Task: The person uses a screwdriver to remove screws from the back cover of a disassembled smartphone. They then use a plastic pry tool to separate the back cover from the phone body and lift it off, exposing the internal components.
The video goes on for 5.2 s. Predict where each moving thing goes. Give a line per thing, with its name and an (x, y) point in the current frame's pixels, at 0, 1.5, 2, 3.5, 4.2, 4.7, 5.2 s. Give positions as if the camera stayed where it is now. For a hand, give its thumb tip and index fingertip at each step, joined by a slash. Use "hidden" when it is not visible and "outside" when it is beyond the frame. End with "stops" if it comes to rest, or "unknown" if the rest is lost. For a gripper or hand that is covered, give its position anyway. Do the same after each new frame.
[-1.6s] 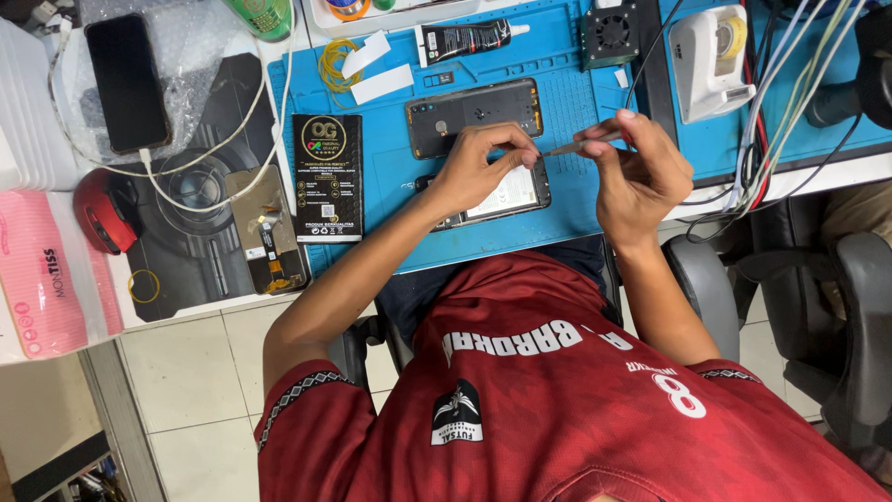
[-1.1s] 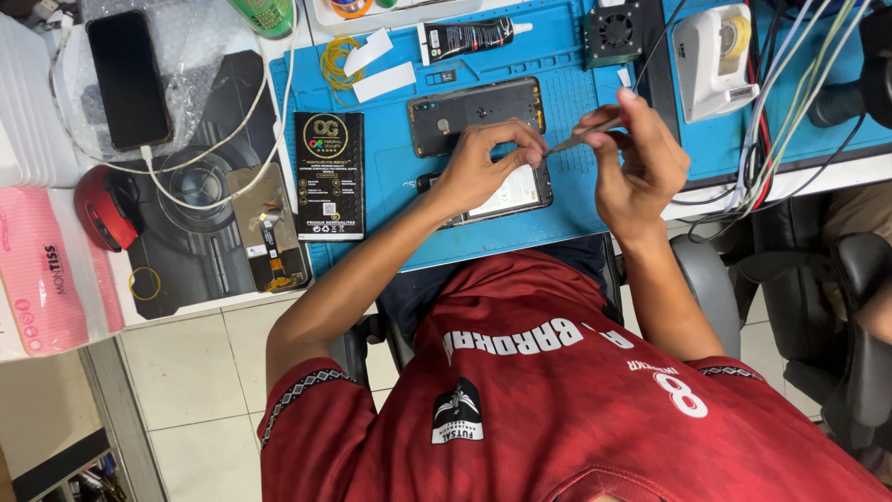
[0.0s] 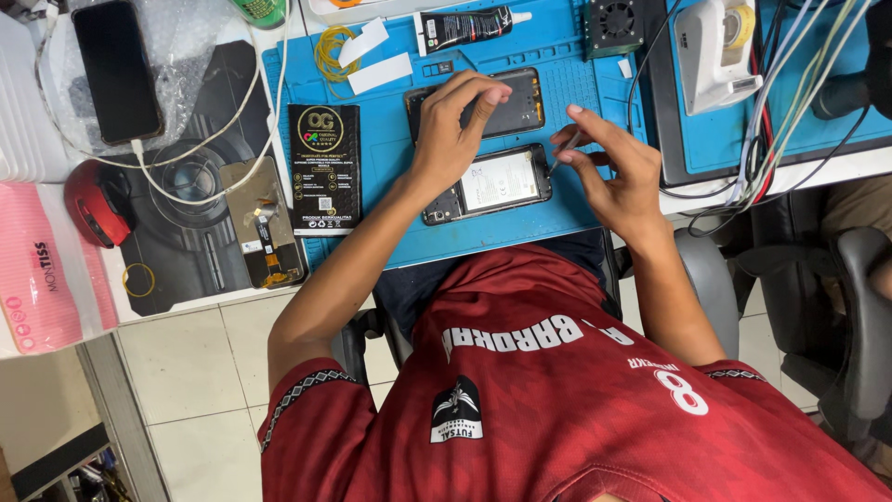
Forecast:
precision screwdriver with red cap: (567, 148) (567, 160) (558, 163) (588, 136) (592, 142) (588, 134) (566, 153)
left hand: (500, 93)/(507, 92) (475, 109)/(476, 101) (474, 105)/(469, 106) (534, 156)/(514, 124) (538, 163)/(522, 136) (542, 171)/(527, 138) (528, 139)/(528, 121)
right hand: (564, 152)/(571, 104) (555, 160)/(559, 137) (558, 162)/(556, 144) (601, 130)/(625, 93) (602, 134)/(628, 101) (590, 132)/(615, 80) (569, 155)/(568, 113)

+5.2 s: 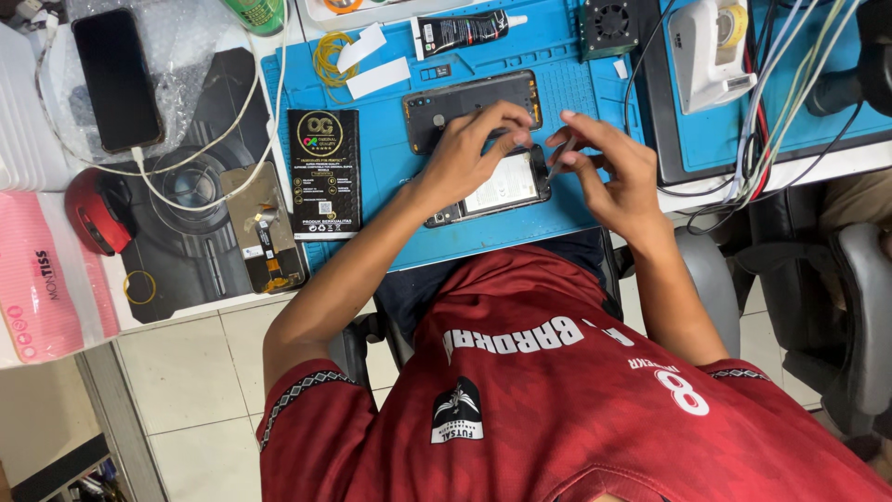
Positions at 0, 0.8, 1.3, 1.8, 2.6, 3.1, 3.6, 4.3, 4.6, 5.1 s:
precision screwdriver with red cap: (563, 152) (553, 177) (556, 173) (560, 174) (561, 175) (558, 172) (576, 153) (586, 148) stops
left hand: (525, 138)/(525, 121) (488, 94)/(485, 89) (472, 111)/(473, 105) (475, 108)/(470, 107) (493, 115)/(488, 109) (506, 121)/(503, 119) (535, 170)/(533, 167) (536, 169)/(534, 165) (538, 162)/(536, 162) (543, 163)/(543, 158)
right hand: (566, 154)/(565, 112) (549, 178)/(551, 146) (558, 169)/(555, 148) (546, 176)/(555, 145) (547, 172)/(556, 142) (558, 173)/(553, 140) (587, 145)/(597, 117) (601, 138)/(618, 107) (611, 144)/(626, 130) (589, 151)/(623, 125)

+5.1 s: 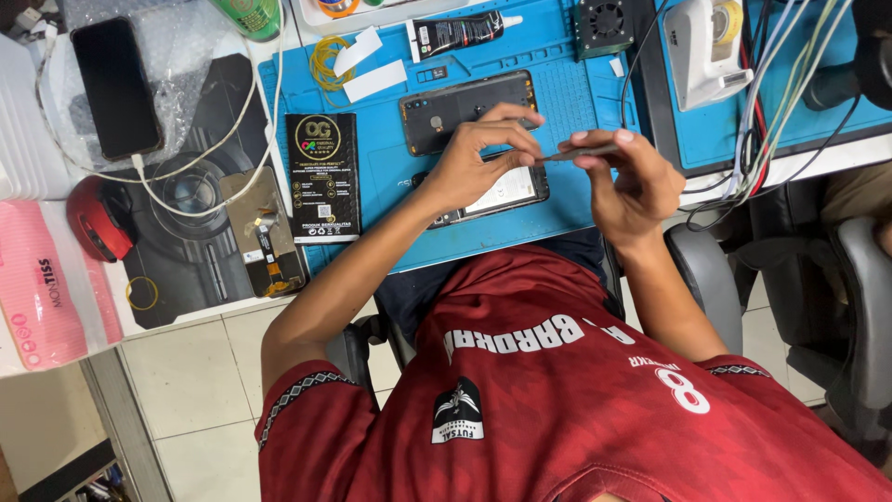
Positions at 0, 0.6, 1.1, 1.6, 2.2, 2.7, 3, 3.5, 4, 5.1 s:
precision screwdriver with red cap: (580, 152) (564, 158) (564, 162) (562, 166) (558, 177) (562, 178) (561, 174) (557, 178) (555, 180) (434, 165)
left hand: (539, 163)/(539, 158) (480, 87)/(493, 87) (480, 87)/(491, 87) (477, 83)/(485, 84) (472, 112)/(474, 102) (472, 112)/(471, 107) (469, 118)/(467, 101) (471, 118)/(470, 112) (465, 102)/(462, 91) (427, 184)/(384, 155)
right hand: (584, 150)/(617, 123) (565, 162)/(570, 121) (562, 165)/(566, 127) (560, 171)/(562, 136) (555, 179)/(561, 152) (552, 173)/(562, 147) (547, 181)/(558, 151) (559, 167)/(565, 149) (560, 176)/(556, 156) (441, 148)/(429, 127)

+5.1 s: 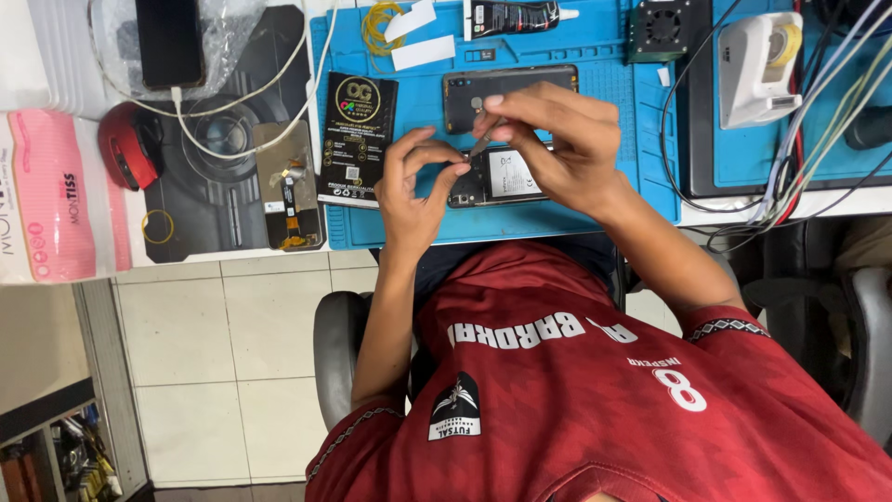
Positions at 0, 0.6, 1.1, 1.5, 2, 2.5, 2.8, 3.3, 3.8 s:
precision screwdriver with red cap: (484, 141) (477, 116) (470, 127) (464, 130) (472, 142) (469, 146) (460, 163) hidden hidden
left hand: (464, 164)/(429, 128) (456, 159)/(425, 129) (457, 156)/(429, 129) (464, 159)/(438, 134) (454, 165)/(444, 137) (461, 181)/(452, 151) (464, 179)/(453, 148) stops
right hand: (493, 126)/(489, 100) (491, 93)/(480, 70) (484, 103)/(470, 81) (473, 124)/(450, 90) (478, 149)/(460, 111) (475, 156)/(456, 122) (470, 175)/(456, 147) (468, 188)/(445, 166) (481, 178)/(458, 154)

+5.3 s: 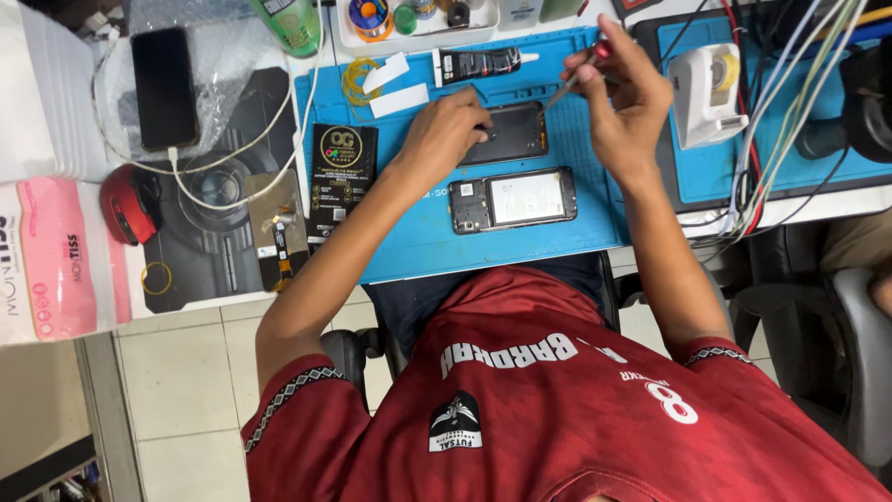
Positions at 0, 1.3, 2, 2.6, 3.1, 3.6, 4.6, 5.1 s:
precision screwdriver with red cap: (571, 79) (544, 91) (547, 79) (556, 78) (555, 81) (554, 81) (549, 81) (545, 83)
left hand: (485, 136)/(489, 124) (490, 125)/(487, 123) (513, 115)/(500, 95) (513, 113)/(498, 96) (514, 115)/(500, 98) (515, 114)/(500, 98) (515, 115)/(505, 97) (514, 113)/(497, 89)
right hand: (583, 66)/(599, 19) (551, 74)/(556, 36) (565, 59)/(574, 26) (568, 63)/(584, 25) (569, 64)/(584, 28) (566, 64)/(583, 27) (566, 57)/(577, 26) (555, 62)/(563, 31)

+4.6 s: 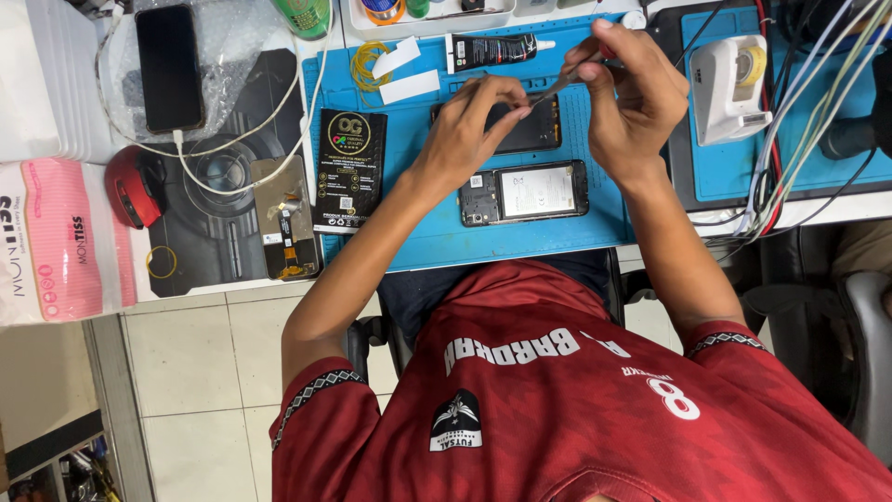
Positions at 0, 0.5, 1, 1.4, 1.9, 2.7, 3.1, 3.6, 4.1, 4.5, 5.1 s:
precision screwdriver with red cap: (563, 81) (558, 83) (541, 85) (537, 89) (527, 126) (501, 185) (496, 205) (494, 196) (494, 195) (486, 210) (495, 206)
left hand: (526, 113)/(516, 94) (524, 110)/(508, 85) (517, 120)/(510, 87) (517, 128)/(507, 86) (488, 181)/(487, 121) (486, 234)/(491, 151) (478, 144)/(482, 126) (495, 122)/(495, 115) (499, 112)/(490, 107) (478, 115)/(476, 106) (497, 126)/(482, 77)
right hand: (582, 55)/(596, 23) (570, 60)/(580, 29) (552, 79)/(549, 26) (537, 91)/(546, 29) (528, 129)/(530, 74) (497, 197)/(483, 161) (501, 206)/(491, 194) (494, 209)/(486, 192) (497, 205)/(490, 183) (494, 215)/(478, 205) (494, 211)/(490, 196)

